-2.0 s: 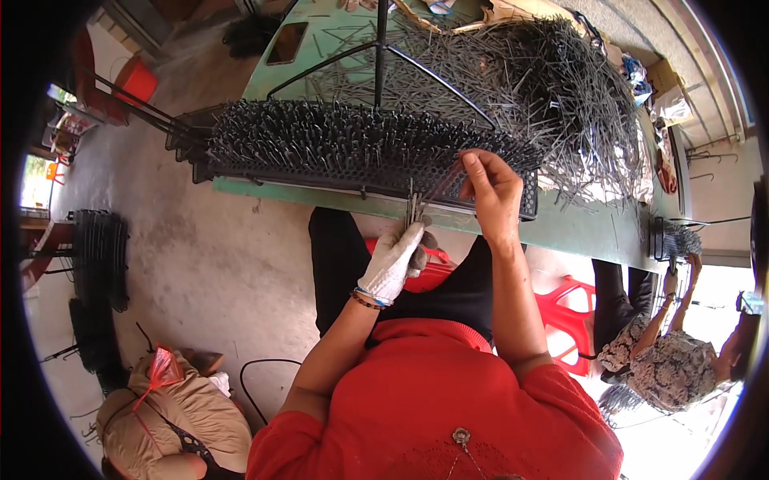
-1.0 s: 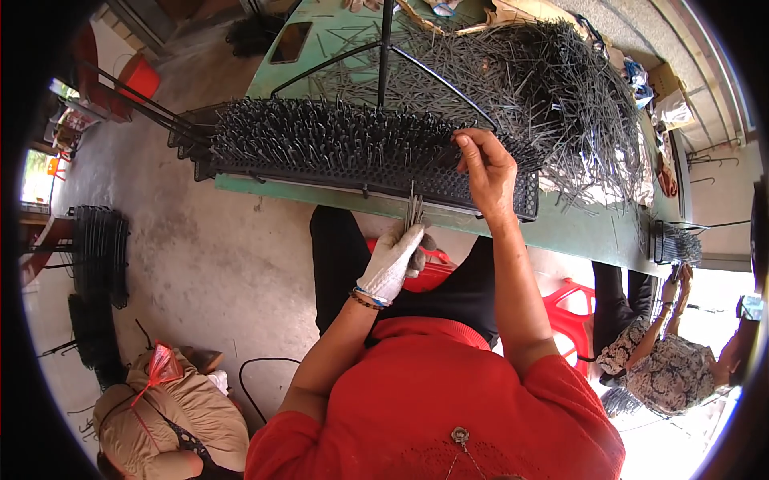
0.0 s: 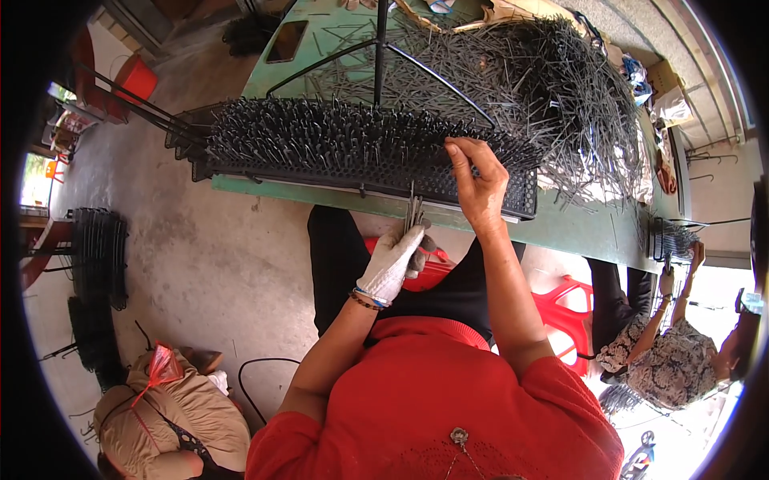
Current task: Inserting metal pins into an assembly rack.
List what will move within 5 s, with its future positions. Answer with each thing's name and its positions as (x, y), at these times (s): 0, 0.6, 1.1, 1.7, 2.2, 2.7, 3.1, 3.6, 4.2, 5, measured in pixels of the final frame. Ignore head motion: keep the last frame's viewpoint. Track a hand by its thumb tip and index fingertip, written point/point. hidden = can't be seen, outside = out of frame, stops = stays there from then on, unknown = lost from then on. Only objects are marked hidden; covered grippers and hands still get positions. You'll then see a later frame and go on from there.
right hand: (450, 148)/(449, 139) (446, 154)/(444, 144) (443, 157)/(444, 147) (439, 160)/(442, 148) (444, 160)/(445, 151) (445, 163)/(449, 156) (444, 159)/(445, 143) (441, 165)/(441, 154) (439, 166)/(439, 154) (421, 141)/(421, 134)

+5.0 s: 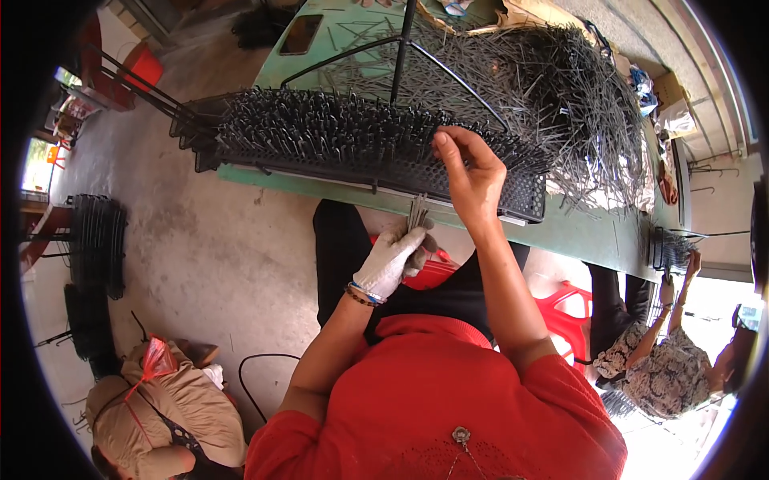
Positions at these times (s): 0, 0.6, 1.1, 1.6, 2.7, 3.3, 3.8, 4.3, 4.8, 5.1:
right hand: (438, 140)/(438, 133) (416, 130)/(419, 121) (410, 131)/(412, 123) (416, 152)/(417, 143) (444, 132)/(445, 132) (424, 153)/(426, 145) (417, 153)/(419, 146) (419, 153)/(421, 144) (423, 156)/(427, 147) (410, 187)/(417, 182)

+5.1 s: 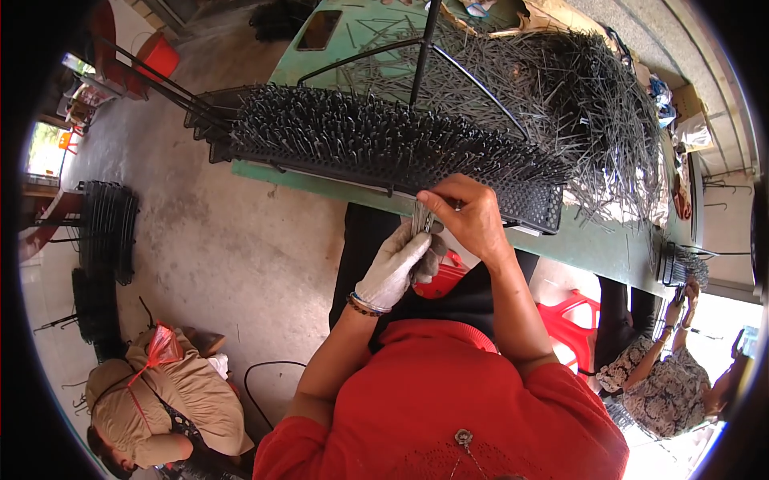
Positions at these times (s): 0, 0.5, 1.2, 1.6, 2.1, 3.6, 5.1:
right hand: (427, 194)/(433, 189) (437, 135)/(437, 133) (407, 148)/(413, 142) (410, 156)/(418, 145) (429, 175)/(434, 174) (418, 162)/(422, 153) (447, 145)/(450, 137)

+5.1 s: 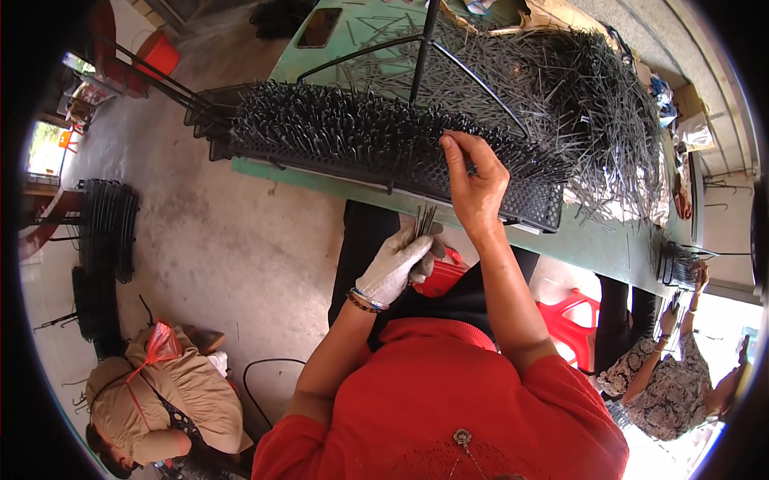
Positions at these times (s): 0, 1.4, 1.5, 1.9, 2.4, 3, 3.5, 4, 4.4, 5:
right hand: (446, 142)/(448, 134) (420, 165)/(421, 154) (430, 171)/(433, 164) (457, 165)/(456, 164) (439, 144)/(444, 138) (431, 161)/(436, 153) (442, 183)/(447, 180) (461, 143)/(461, 137) (458, 143)/(459, 137) (450, 152)/(452, 144)

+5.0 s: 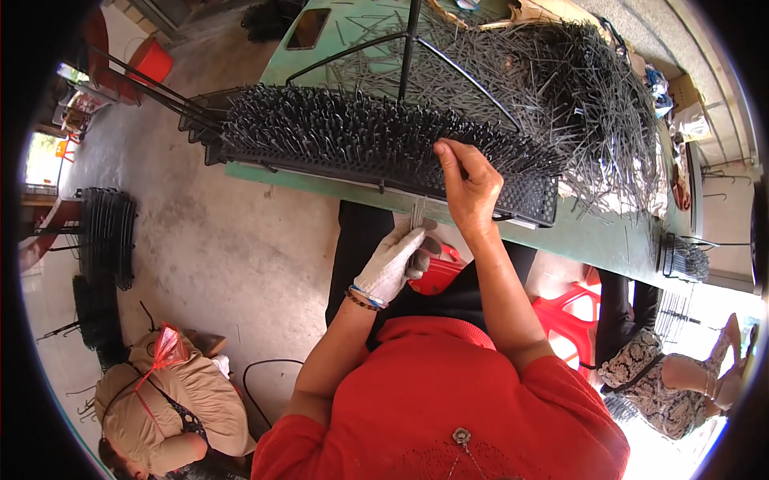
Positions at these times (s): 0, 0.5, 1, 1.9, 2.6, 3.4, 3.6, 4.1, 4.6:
bundle of metal pins: (417, 215) (420, 217) (417, 214) (397, 207) (378, 207) (359, 207) (363, 207) (356, 209) (355, 209)
left hand: (421, 233)/(432, 229) (426, 234)/(435, 231) (423, 231)/(432, 229) (398, 222)/(413, 214) (386, 218)/(395, 215) (373, 216)/(379, 211) (374, 217)/(381, 215) (370, 217)/(375, 218) (369, 217)/(373, 218)
right hand: (441, 148)/(443, 141) (428, 161)/(432, 149) (429, 163)/(429, 153) (408, 186)/(409, 183) (398, 182)/(395, 170) (418, 170)/(418, 163) (415, 135)/(417, 126) (378, 152)/(377, 141) (375, 157)/(372, 145)

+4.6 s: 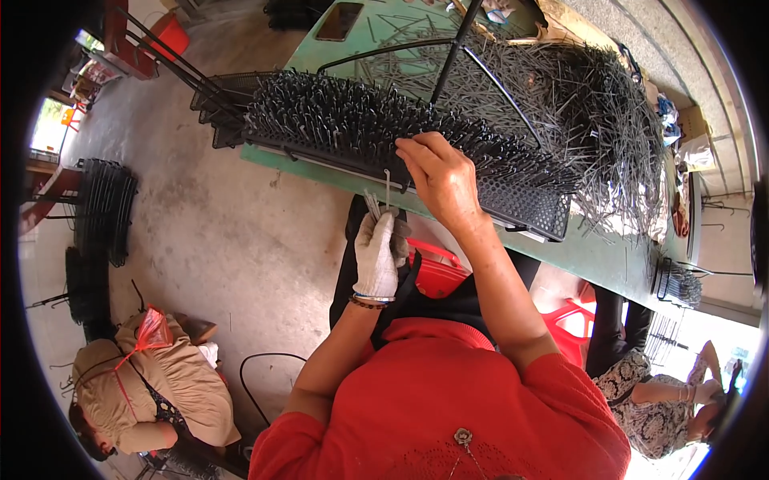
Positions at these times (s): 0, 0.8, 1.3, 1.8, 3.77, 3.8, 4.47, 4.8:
bundle of metal pins: (375, 206) (372, 207) (400, 206) (415, 215) (417, 215) (419, 214) (416, 211) (411, 205)
left hand: (388, 215)/(392, 217) (386, 216)/(390, 217) (407, 221)/(418, 216) (414, 225)/(433, 221) (423, 230)/(434, 222) (425, 229)/(435, 223) (419, 225)/(425, 229) (412, 220)/(423, 221)
right hand: (405, 156)/(404, 144) (410, 158)/(409, 142) (442, 151)/(443, 143) (442, 139)/(446, 131) (461, 149)/(462, 144) (459, 146)/(461, 142) (426, 160)/(428, 151) (429, 173)/(433, 161)

